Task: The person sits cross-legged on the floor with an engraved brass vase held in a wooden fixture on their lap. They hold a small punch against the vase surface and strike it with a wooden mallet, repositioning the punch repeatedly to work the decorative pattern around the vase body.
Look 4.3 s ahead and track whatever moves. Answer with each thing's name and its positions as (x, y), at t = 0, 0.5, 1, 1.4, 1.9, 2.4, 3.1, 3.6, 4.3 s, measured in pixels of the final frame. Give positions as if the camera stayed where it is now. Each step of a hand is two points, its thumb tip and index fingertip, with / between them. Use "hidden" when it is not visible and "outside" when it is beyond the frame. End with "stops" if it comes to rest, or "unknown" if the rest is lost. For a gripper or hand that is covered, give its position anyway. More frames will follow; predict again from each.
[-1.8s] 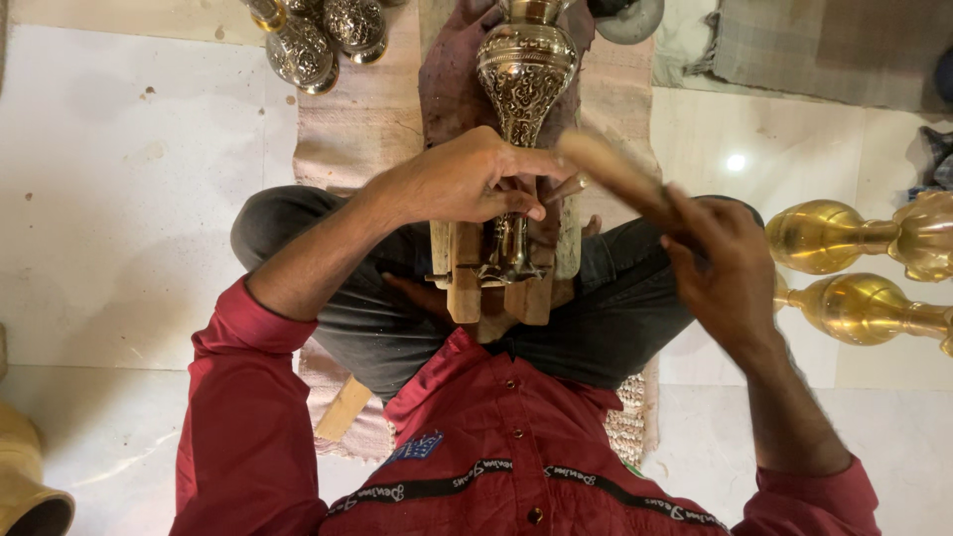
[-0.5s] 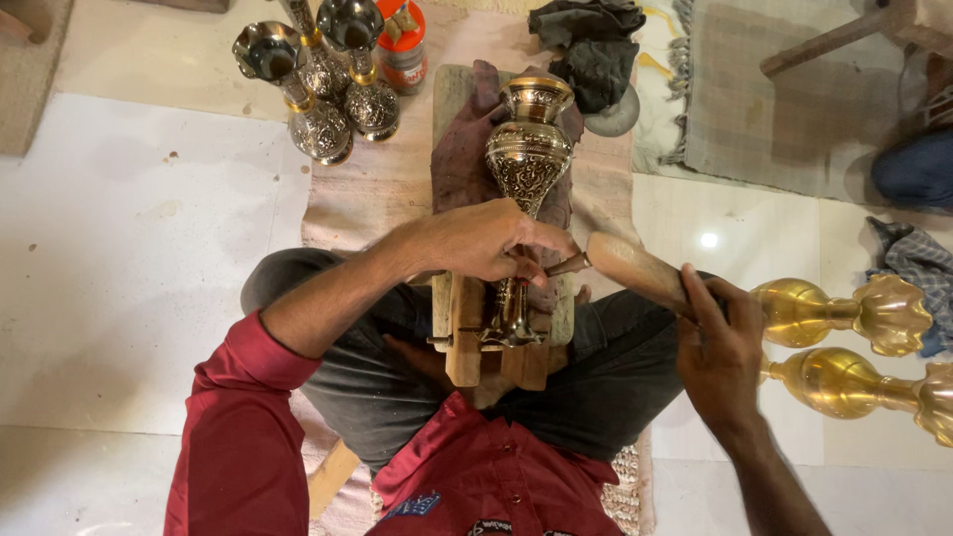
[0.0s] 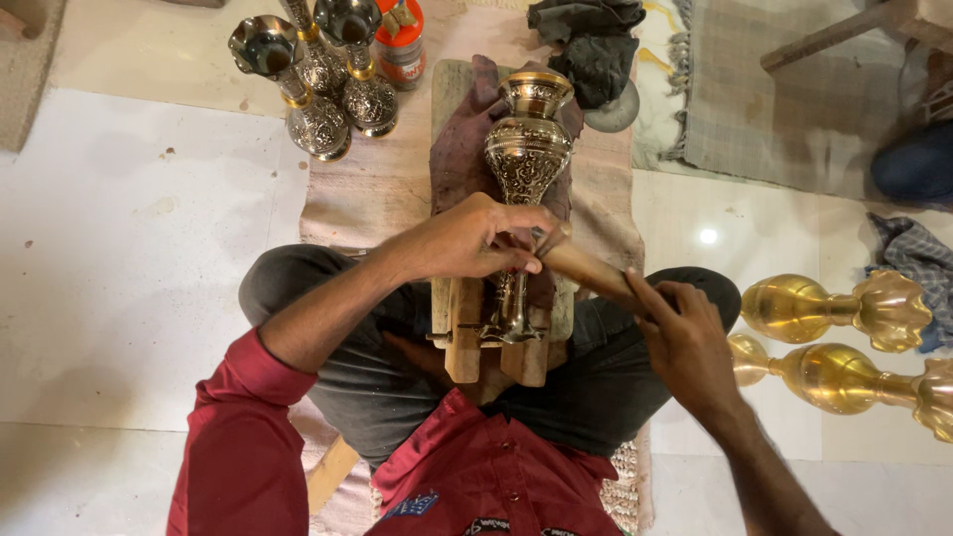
wooden mallet: (610, 281) (700, 182) (698, 170) (659, 203) (693, 195) (719, 178) (687, 212) (608, 235) (663, 274)
small engraving punch: (542, 247) (537, 237) (539, 238) (545, 237) (546, 238) (547, 239) (530, 202) (549, 243) (567, 256)
left hand: (539, 274)/(562, 233) (534, 264)/(553, 211) (535, 263)/(553, 209) (541, 263)/(562, 213) (537, 264)/(557, 216) (538, 266)/(563, 220) (527, 229)/(541, 187) (543, 267)/(568, 219) (552, 281)/(592, 242)
right hand: (640, 324)/(633, 275) (688, 249)/(706, 185) (682, 232)/(688, 192) (696, 242)/(689, 190) (696, 238)/(705, 171) (694, 232)/(704, 179) (685, 258)/(707, 197) (640, 273)/(628, 220) (655, 307)/(678, 262)

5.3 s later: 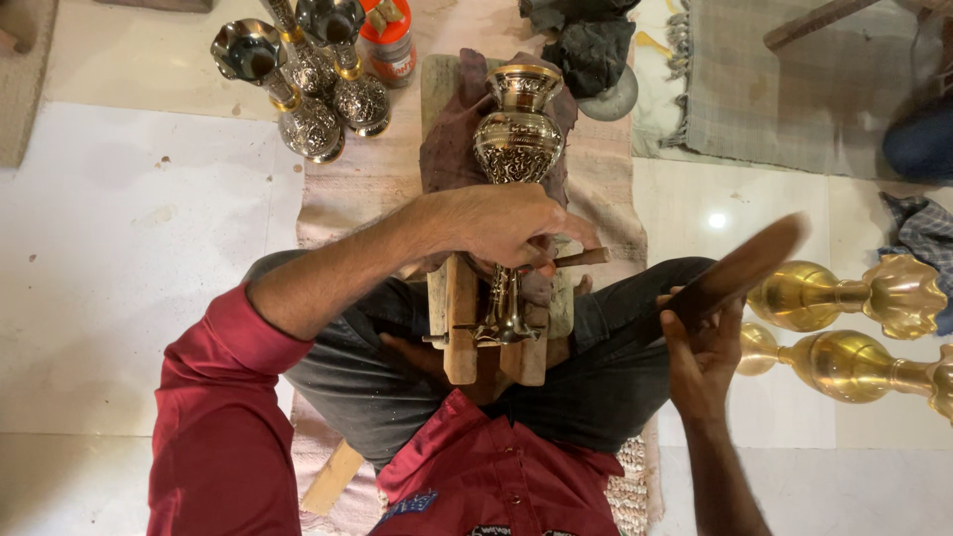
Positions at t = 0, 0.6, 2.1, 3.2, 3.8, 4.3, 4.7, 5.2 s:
wooden mallet: (721, 283) (671, 295) (650, 171) (497, 123) (590, 127) (598, 190) (578, 229) (626, 233)
small engraving punch: (573, 259) (577, 265) (473, 235) (474, 231) (477, 226) (509, 214) (545, 233) (561, 224)
left hand: (548, 279)/(594, 244) (552, 282)/(609, 254) (495, 241)/(462, 206) (498, 238)/(469, 203) (502, 234)/(466, 189) (520, 235)/(520, 197) (547, 256)/(581, 201) (545, 248)/(577, 202)
right hand: (670, 316)/(714, 273) (664, 324)/(692, 285) (689, 184)/(630, 154) (549, 153)/(475, 97) (619, 141)/(532, 126) (624, 232)/(621, 174) (579, 259)/(586, 207) (606, 268)/(623, 219)

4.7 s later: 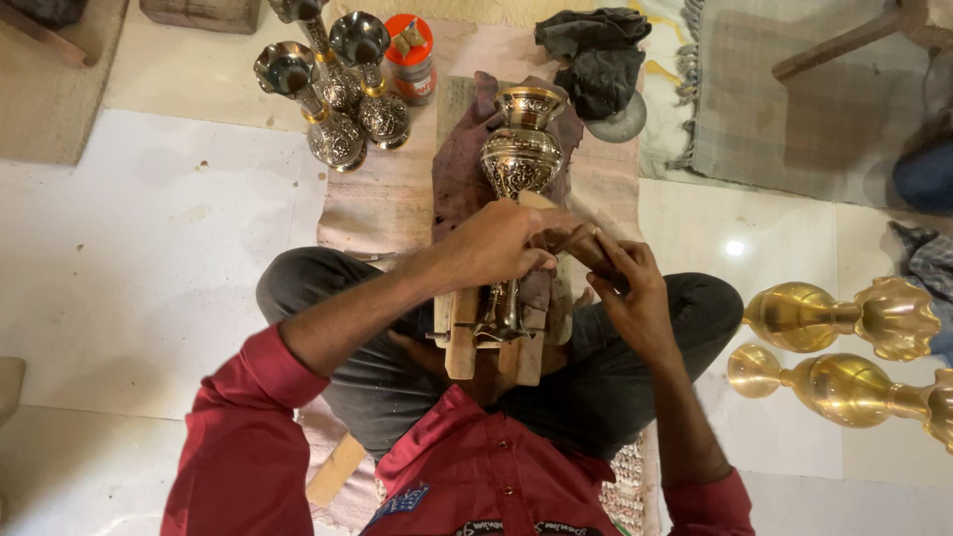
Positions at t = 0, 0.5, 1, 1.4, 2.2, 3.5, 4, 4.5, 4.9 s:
wooden mallet: (584, 244) (632, 251) (636, 269) (625, 281) (630, 278) (638, 277) (634, 276) (627, 265) (647, 255)
small engraving punch: (551, 246) (567, 239) (570, 240) (575, 241) (565, 242) (567, 250) (568, 252) (556, 254) (557, 253)
left hand: (552, 268)/(586, 217) (551, 261)/(584, 218) (549, 250)/(582, 232) (542, 250)/(582, 235) (551, 266)/(590, 224) (549, 275)/(580, 231) (546, 277)/(581, 238) (539, 275)/(567, 228) (540, 278)/(565, 230)
right hand: (584, 274)/(592, 223) (611, 283)/(629, 237) (613, 291)/(631, 248) (606, 305)/(626, 258) (614, 309)/(638, 266) (633, 310)/(648, 261) (634, 319)/(646, 269) (633, 314)/(646, 263) (653, 295)/(662, 251)

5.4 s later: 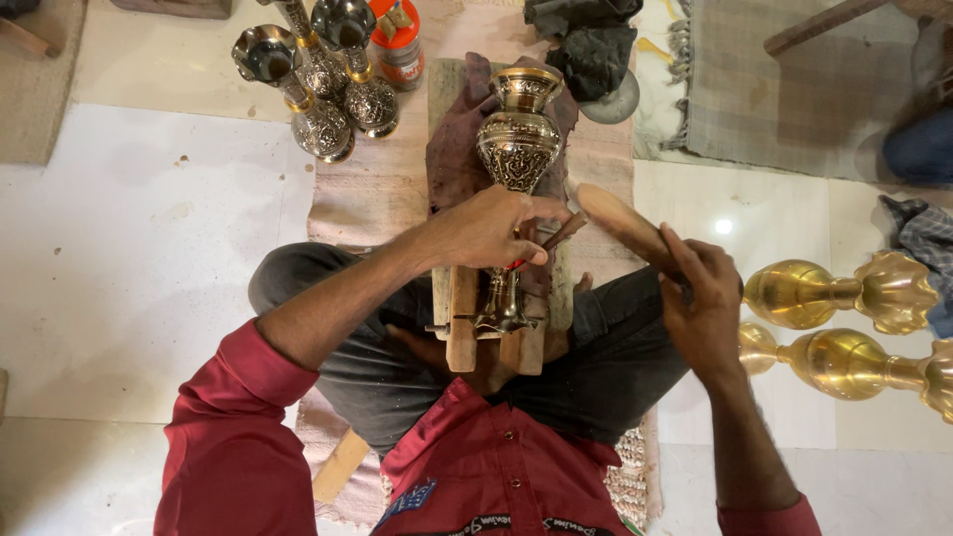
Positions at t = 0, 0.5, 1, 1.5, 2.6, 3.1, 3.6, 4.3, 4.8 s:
wooden mallet: (646, 241) (644, 245) (644, 246) (644, 240) (596, 191) (606, 203) (589, 223) (623, 228) (634, 225)
small engraving punch: (557, 237) (556, 239) (556, 240) (540, 223) (527, 226) (526, 224) (536, 240) stops
left hand: (543, 263)/(571, 218) (538, 265)/(573, 219) (540, 264)/(570, 216) (532, 253)/(553, 207) (524, 256)/(528, 205) (521, 251)/(529, 204) (534, 270)/(544, 210) stops
right hand: (665, 279)/(666, 231) (659, 284)/(662, 234) (658, 287)/(662, 239) (639, 284)/(655, 234) (626, 227)/(607, 172) (636, 241)/(621, 185) (608, 260)/(608, 209) (641, 264)/(631, 212) (654, 263)/(646, 213)

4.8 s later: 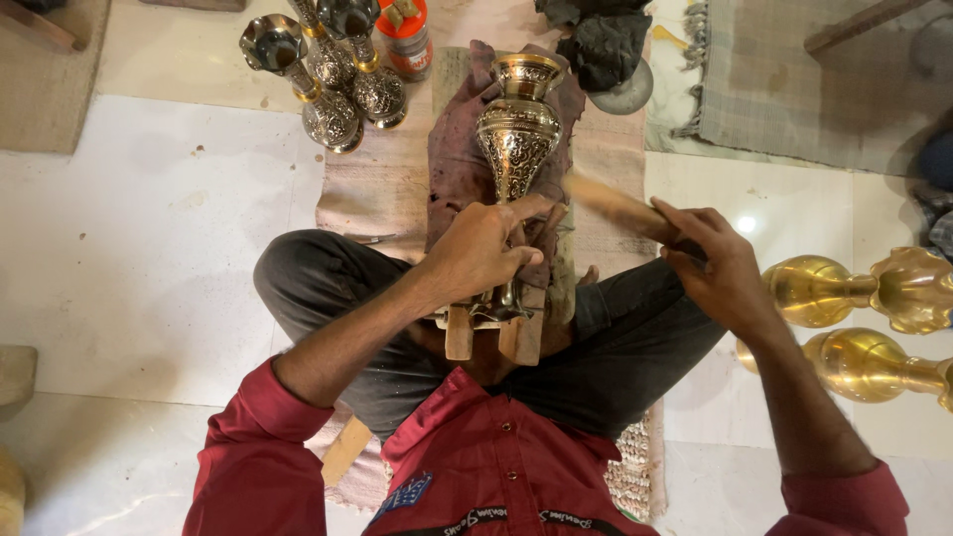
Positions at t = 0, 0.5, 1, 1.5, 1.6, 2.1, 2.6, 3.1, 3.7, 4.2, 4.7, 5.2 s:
wooden mallet: (645, 219) (660, 212) (679, 194) (678, 185) (655, 214) (666, 211) (675, 203) (678, 192) (694, 176) (683, 184) (690, 178) (685, 173)
right hand: (665, 258)/(658, 207) (668, 254)/(668, 196) (679, 242)/(692, 189) (679, 237)/(687, 182) (690, 246)/(668, 197) (697, 235)/(674, 189) (702, 232)/(680, 183) (697, 226)/(687, 162) (699, 217)/(683, 153) (723, 205)/(680, 166) (711, 193)/(674, 157) (714, 185)/(668, 151)

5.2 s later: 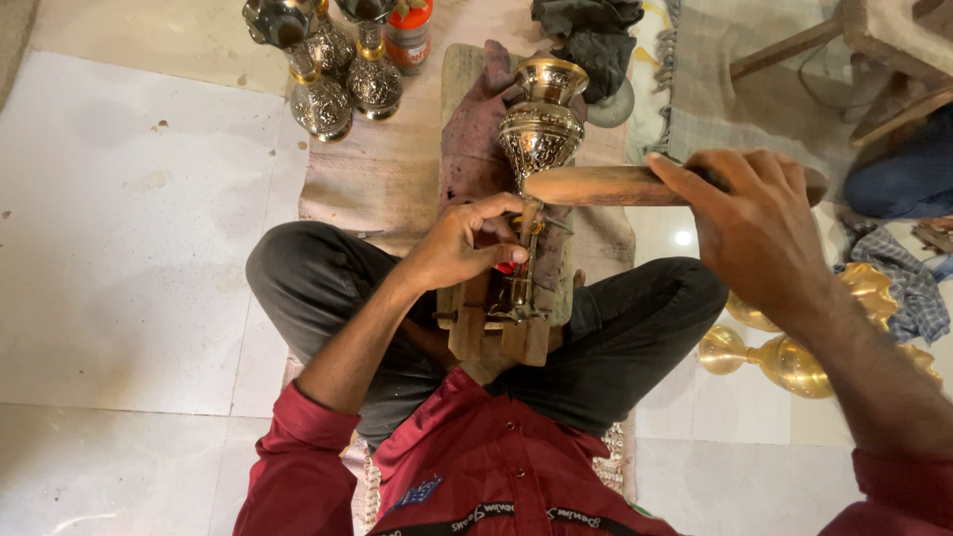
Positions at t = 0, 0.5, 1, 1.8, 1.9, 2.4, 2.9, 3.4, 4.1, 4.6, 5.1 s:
wooden mallet: (670, 186) (640, 200) (577, 233) (647, 125) (612, 116) (607, 111) (607, 120) (635, 128) (616, 142) (602, 215) (593, 259)
small engraving punch: (527, 225) (446, 196) (476, 219) (492, 207) (491, 207) (490, 207) (491, 208) (494, 206) (493, 207) (511, 219) (544, 244)
left hand: (534, 255)/(548, 206) (476, 201)/(455, 161) (498, 234)/(472, 194) (513, 228)/(490, 179) (511, 226)/(490, 180) (510, 229)/(489, 182) (509, 230)/(490, 183) (510, 227)/(493, 181) (506, 229)/(497, 180) (515, 248)/(522, 199) (538, 272)/(568, 223)
right hand: (694, 199)/(658, 165) (651, 237)/(659, 175) (548, 260)/(565, 241) (674, 150)/(618, 114) (657, 151)/(607, 85) (646, 155)/(609, 83) (651, 162)/(618, 101) (672, 146)/(611, 110) (660, 165)/(617, 122) (629, 259)/(626, 204) (607, 295)/(608, 246)

